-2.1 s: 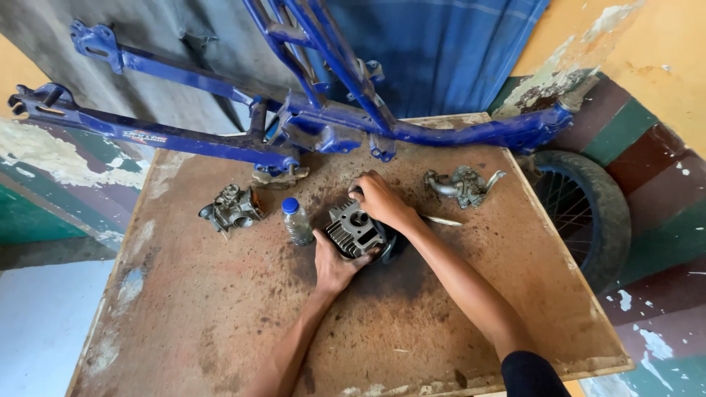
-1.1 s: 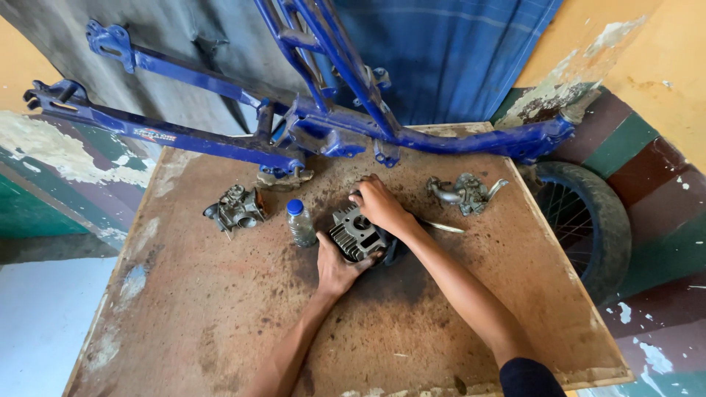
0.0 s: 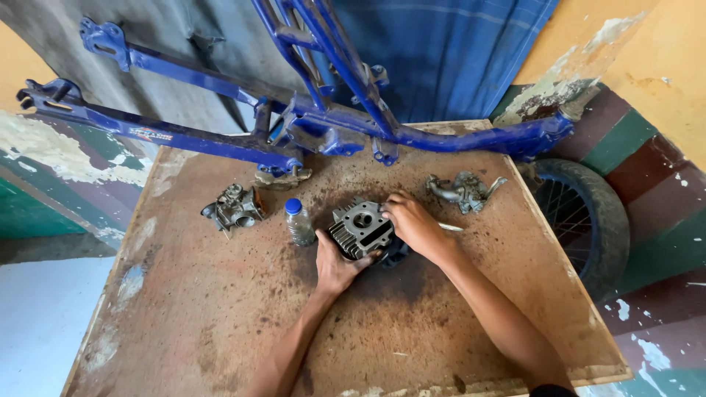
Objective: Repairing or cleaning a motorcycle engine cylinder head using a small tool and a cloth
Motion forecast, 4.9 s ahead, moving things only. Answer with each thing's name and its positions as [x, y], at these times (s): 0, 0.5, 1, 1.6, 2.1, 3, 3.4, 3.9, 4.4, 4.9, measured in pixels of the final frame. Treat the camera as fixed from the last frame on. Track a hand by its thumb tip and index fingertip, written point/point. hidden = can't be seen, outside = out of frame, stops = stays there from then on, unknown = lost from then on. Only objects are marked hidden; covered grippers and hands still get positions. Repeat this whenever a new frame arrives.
left hand: [378, 252]/[336, 230] [378, 253]/[335, 229] [377, 251]/[333, 227] [377, 256]/[334, 227] [355, 277]/[322, 259] [369, 274]/[335, 220] [371, 268]/[335, 220] [372, 273]/[342, 224] [367, 257]/[326, 220] [382, 258]/[337, 234]
right hand: [385, 217]/[388, 217] [378, 207]/[379, 206] [400, 239]/[401, 239] [398, 248]/[401, 245] [402, 244]/[407, 242] [402, 245]/[411, 249] [397, 250]/[404, 251] [389, 256]/[388, 253] [375, 232]/[374, 228] [386, 227]/[384, 223]

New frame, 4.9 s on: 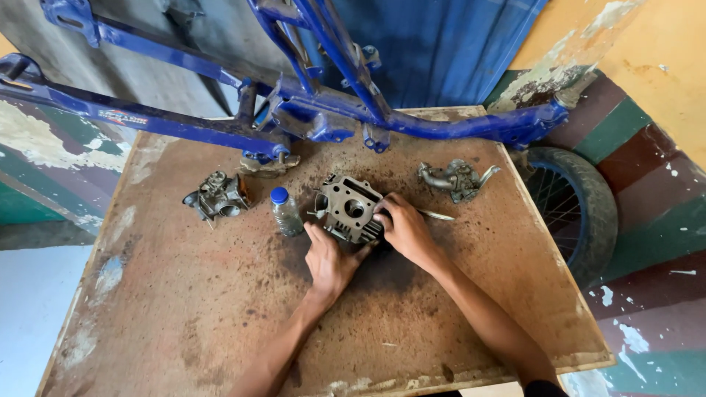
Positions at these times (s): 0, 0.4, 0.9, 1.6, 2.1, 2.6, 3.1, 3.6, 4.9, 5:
left hand: [373, 250]/[326, 225] [344, 234]/[306, 222] [352, 236]/[308, 214] [353, 235]/[308, 216] [358, 235]/[312, 214] [355, 235]/[310, 214] [355, 236]/[309, 216] [354, 234]/[308, 214] [358, 236]/[311, 210] [357, 234]/[311, 209]
right hand: [377, 218]/[374, 214] [375, 210]/[371, 208] [375, 218]/[373, 215] [373, 215]/[371, 212] [374, 212]/[373, 207] [375, 214]/[374, 212] [370, 211]/[368, 204] [373, 216]/[371, 215] [398, 233]/[398, 233] [398, 224]/[398, 222]

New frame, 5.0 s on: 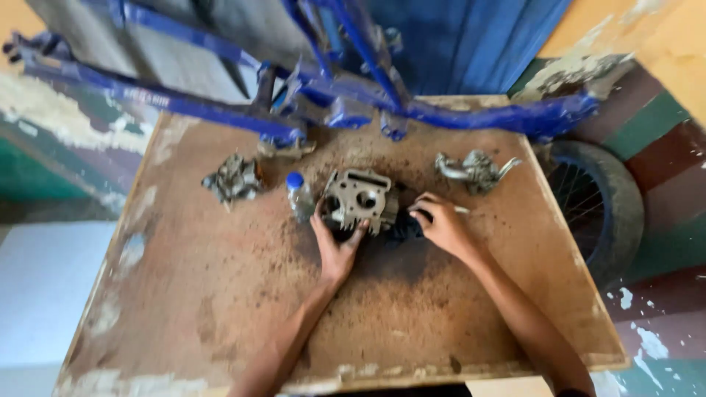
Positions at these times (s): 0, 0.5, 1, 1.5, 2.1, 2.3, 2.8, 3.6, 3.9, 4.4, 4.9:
right hand: [412, 216]/[412, 214] [390, 209]/[387, 207] [401, 213]/[399, 216] [397, 214]/[393, 212] [395, 212]/[391, 204] [390, 209]/[386, 204] [400, 219]/[395, 216] [396, 205]/[393, 202] [387, 202]/[384, 200] [389, 203]/[387, 203] [402, 207]/[400, 209]

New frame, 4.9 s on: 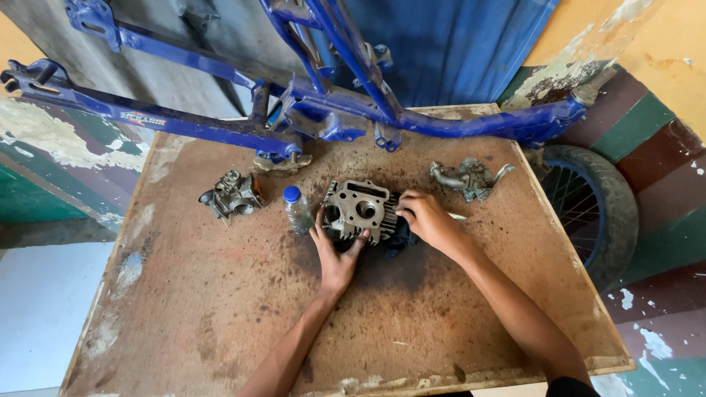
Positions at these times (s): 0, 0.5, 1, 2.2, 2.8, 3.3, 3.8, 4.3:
finned metal cylinder head: [360, 213] [359, 212] [356, 213] [348, 212] [353, 216] [351, 215] [342, 215] [371, 206]
black cloth: [399, 239] [399, 239] [399, 239] [399, 239] [405, 234] [382, 295] [346, 292] [351, 264]
left hand: [373, 235]/[325, 206] [372, 235]/[324, 207] [370, 235]/[323, 209] [366, 237]/[322, 210] [373, 242]/[317, 217] [352, 274]/[355, 265] [299, 253]/[302, 245] [341, 231]/[324, 194]
right hand: [400, 213]/[398, 215] [386, 206]/[384, 202] [387, 205]/[385, 202] [343, 213]/[338, 219] [392, 282]/[393, 280] [359, 263]/[351, 258] [337, 252]/[326, 190] [379, 232]/[372, 173]

